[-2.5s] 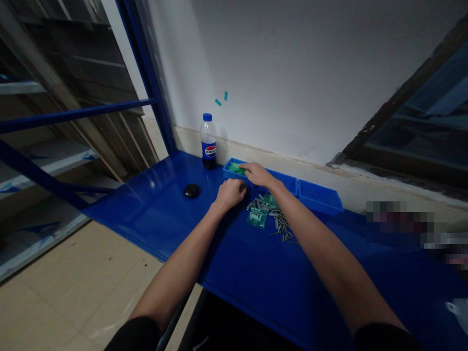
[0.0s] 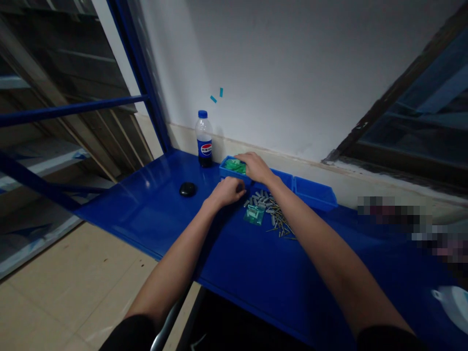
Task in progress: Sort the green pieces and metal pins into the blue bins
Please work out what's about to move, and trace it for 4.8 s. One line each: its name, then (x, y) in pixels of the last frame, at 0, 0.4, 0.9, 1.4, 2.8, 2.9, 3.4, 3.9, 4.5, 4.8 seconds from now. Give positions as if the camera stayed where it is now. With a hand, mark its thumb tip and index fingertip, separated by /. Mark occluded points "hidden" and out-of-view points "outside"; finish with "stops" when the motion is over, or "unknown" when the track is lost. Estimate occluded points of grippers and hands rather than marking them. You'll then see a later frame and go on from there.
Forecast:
green plastic packet: (254, 214) (255, 214) (255, 213) (264, 199) (239, 165) (238, 165) (241, 167) hidden hidden hidden
left hand: (245, 192)/(245, 193) (252, 221)/(257, 210) (254, 222)/(259, 209) (271, 207)/(266, 193) (244, 169)/(241, 159) (244, 168)/(239, 159) (246, 163)/(240, 161) (245, 164)/(241, 159) (260, 199)/(261, 195) (254, 206)/(258, 194)

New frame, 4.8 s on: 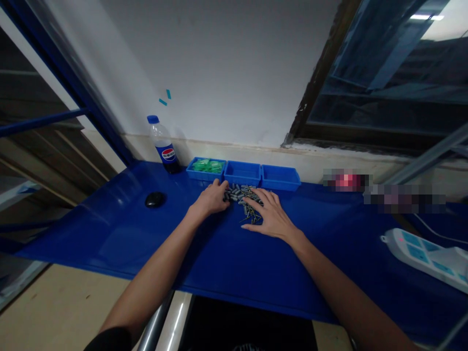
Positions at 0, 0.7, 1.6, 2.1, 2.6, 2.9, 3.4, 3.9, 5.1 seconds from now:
metal pin: hidden (250, 193) (241, 173) stops
metal pin: hidden hidden hidden hidden (245, 196) (258, 193) hidden hidden hidden
left hand: (227, 202)/(229, 189) (251, 196)/(250, 185) (230, 215)/(238, 210) (227, 215)/(233, 209) (245, 201)/(251, 197) (259, 194)/(256, 190) (233, 200)/(236, 197) (229, 201)/(234, 198) (255, 194)/(250, 191)
right hand: (245, 225)/(244, 198) (257, 198)/(256, 192) (260, 194)/(261, 182) (264, 193)/(263, 186) (264, 193)/(263, 187) (261, 196)/(261, 193) (270, 190)/(274, 176) (271, 191)/(273, 180) (254, 201)/(254, 196)

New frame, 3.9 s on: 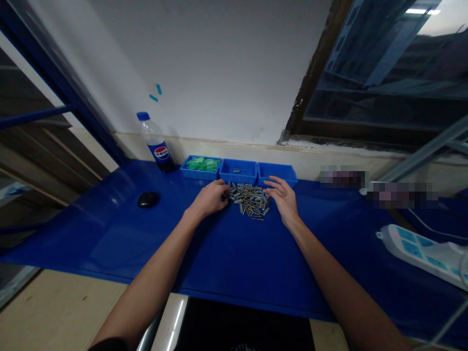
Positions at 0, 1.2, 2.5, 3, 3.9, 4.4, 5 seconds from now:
metal pin: hidden hidden hidden (236, 183) (248, 194) hidden hidden
left hand: (225, 200)/(230, 197) (251, 192)/(246, 190) (224, 198)/(231, 195) (240, 182)/(241, 181) (252, 198)/(247, 191) (227, 193)/(230, 188) (232, 187)/(235, 177)
right hand: (267, 189)/(269, 178) (249, 200)/(250, 195) (258, 194)/(258, 184) (256, 194)/(255, 186) (252, 198)/(250, 191) (252, 188)/(252, 176) (255, 193)/(255, 184)

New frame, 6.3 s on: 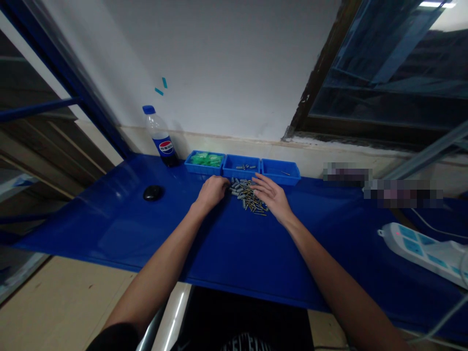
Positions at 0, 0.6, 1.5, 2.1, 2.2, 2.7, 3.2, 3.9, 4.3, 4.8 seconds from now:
metal pin: hidden hidden hidden hidden (227, 179) (251, 185) hidden hidden hidden hidden
left hand: (226, 188)/(232, 187) (247, 190)/(246, 177) (229, 190)/(243, 183) (223, 184)/(230, 178) (226, 182)/(232, 176) (249, 187)/(249, 176) (244, 188)/(246, 183) (243, 182)/(244, 173) (244, 184)/(246, 175) unknown
right hand: (253, 192)/(255, 175) (254, 191)/(252, 184) (254, 193)/(256, 170) (257, 192)/(257, 177) (260, 189)/(260, 178) (255, 191)/(254, 184) (256, 173)/(257, 162) (256, 178)/(253, 175) (250, 181)/(249, 177) (256, 173)/(254, 164)

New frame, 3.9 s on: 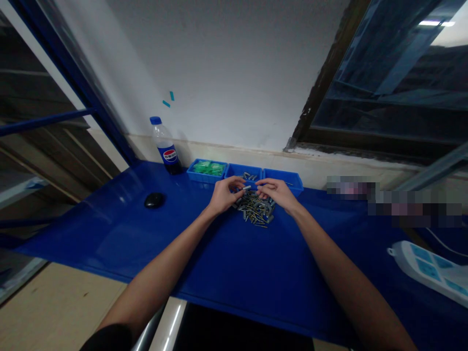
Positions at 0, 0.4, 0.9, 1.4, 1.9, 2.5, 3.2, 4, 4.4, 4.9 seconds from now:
right hand: (258, 188)/(255, 185) (252, 191)/(250, 187) (258, 183)/(257, 173) (257, 183)/(255, 176) (251, 191)/(247, 186) (257, 184)/(256, 174) (249, 194)/(247, 189) (255, 187)/(256, 173) (255, 188)/(253, 179) (250, 193)/(247, 188)

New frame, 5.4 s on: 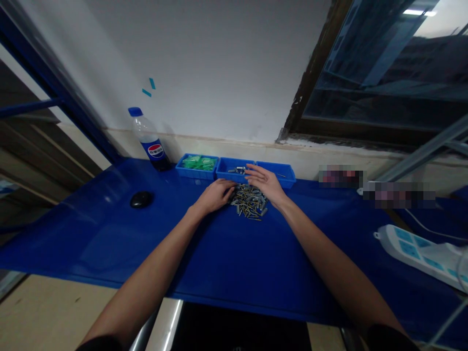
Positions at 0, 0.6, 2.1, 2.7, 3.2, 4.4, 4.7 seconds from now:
left hand: (235, 189)/(239, 187) (224, 186)/(231, 182) (234, 193)/(241, 192) (225, 193)/(232, 186) (224, 191)/(232, 187) unknown
right hand: (247, 182)/(246, 168) (247, 181)/(244, 172) (248, 178)/(247, 168) (248, 176)/(247, 170) (249, 181)/(246, 178) (257, 172)/(257, 166) (249, 182)/(247, 178)

